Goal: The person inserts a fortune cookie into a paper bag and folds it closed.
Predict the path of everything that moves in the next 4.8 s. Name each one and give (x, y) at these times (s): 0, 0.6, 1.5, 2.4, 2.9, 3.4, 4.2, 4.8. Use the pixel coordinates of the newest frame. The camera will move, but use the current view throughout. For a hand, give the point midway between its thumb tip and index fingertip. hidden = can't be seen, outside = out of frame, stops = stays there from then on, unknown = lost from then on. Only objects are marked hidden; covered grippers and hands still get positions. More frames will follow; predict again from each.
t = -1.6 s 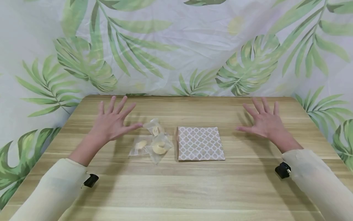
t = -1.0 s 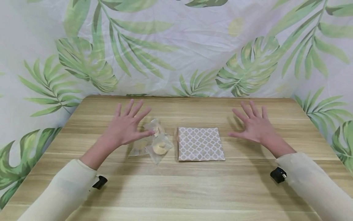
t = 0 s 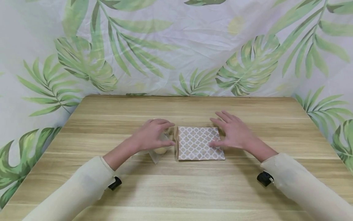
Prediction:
left hand: (168, 133) (171, 139) (169, 144) (174, 142) (173, 143) (174, 137) stops
right hand: (204, 130) (196, 138) (195, 143) unknown

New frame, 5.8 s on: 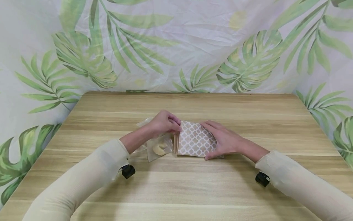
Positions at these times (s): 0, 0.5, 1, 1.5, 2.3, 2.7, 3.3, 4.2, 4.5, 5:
left hand: (174, 128) (175, 130) (176, 129) (177, 127) (177, 127) (175, 128) (176, 137) (179, 132) (179, 133) (176, 130)

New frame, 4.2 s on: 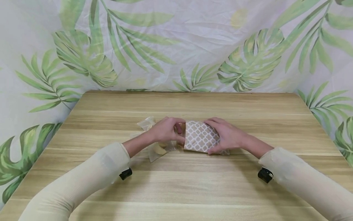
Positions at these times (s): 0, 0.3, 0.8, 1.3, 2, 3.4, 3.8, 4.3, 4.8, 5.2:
left hand: (179, 132) (179, 132) (176, 129) (163, 122) (149, 118) (146, 124) stops

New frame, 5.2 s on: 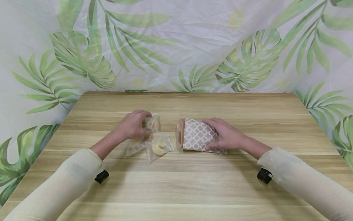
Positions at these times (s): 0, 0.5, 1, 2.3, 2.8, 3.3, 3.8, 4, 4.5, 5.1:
wrapped fortune cookie: (152, 125) (152, 124) (155, 123) (167, 127) (175, 129) (173, 133) (176, 133) (177, 132) (180, 133) (182, 133)
left hand: (144, 123) (144, 122) (147, 122) (159, 127) (166, 130) (165, 132) (168, 131) (169, 131) (172, 131) (174, 132)

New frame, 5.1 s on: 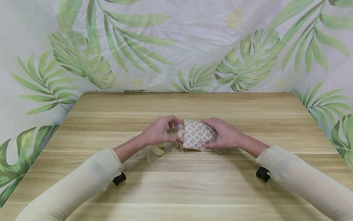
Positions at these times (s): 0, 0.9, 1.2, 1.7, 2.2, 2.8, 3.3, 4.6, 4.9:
wrapped fortune cookie: (158, 149) (158, 149) (158, 149) (158, 149) (158, 149) (158, 149) (158, 149) (160, 142) (160, 141)
left hand: (173, 132) (176, 135) (176, 133) (177, 136) (174, 135) (173, 130) (162, 131) (156, 134) (154, 134)

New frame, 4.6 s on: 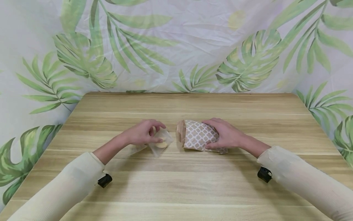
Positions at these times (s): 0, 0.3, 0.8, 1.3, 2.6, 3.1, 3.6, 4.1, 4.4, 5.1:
wrapped fortune cookie: (161, 142) (162, 141) (162, 141) (162, 141) (162, 141) (164, 142) (165, 142) (166, 137) (169, 135) (176, 131)
left hand: (157, 134) (156, 134) (155, 133) (154, 138) (152, 137) (154, 139) (154, 139) (155, 134) (158, 133) (165, 128)

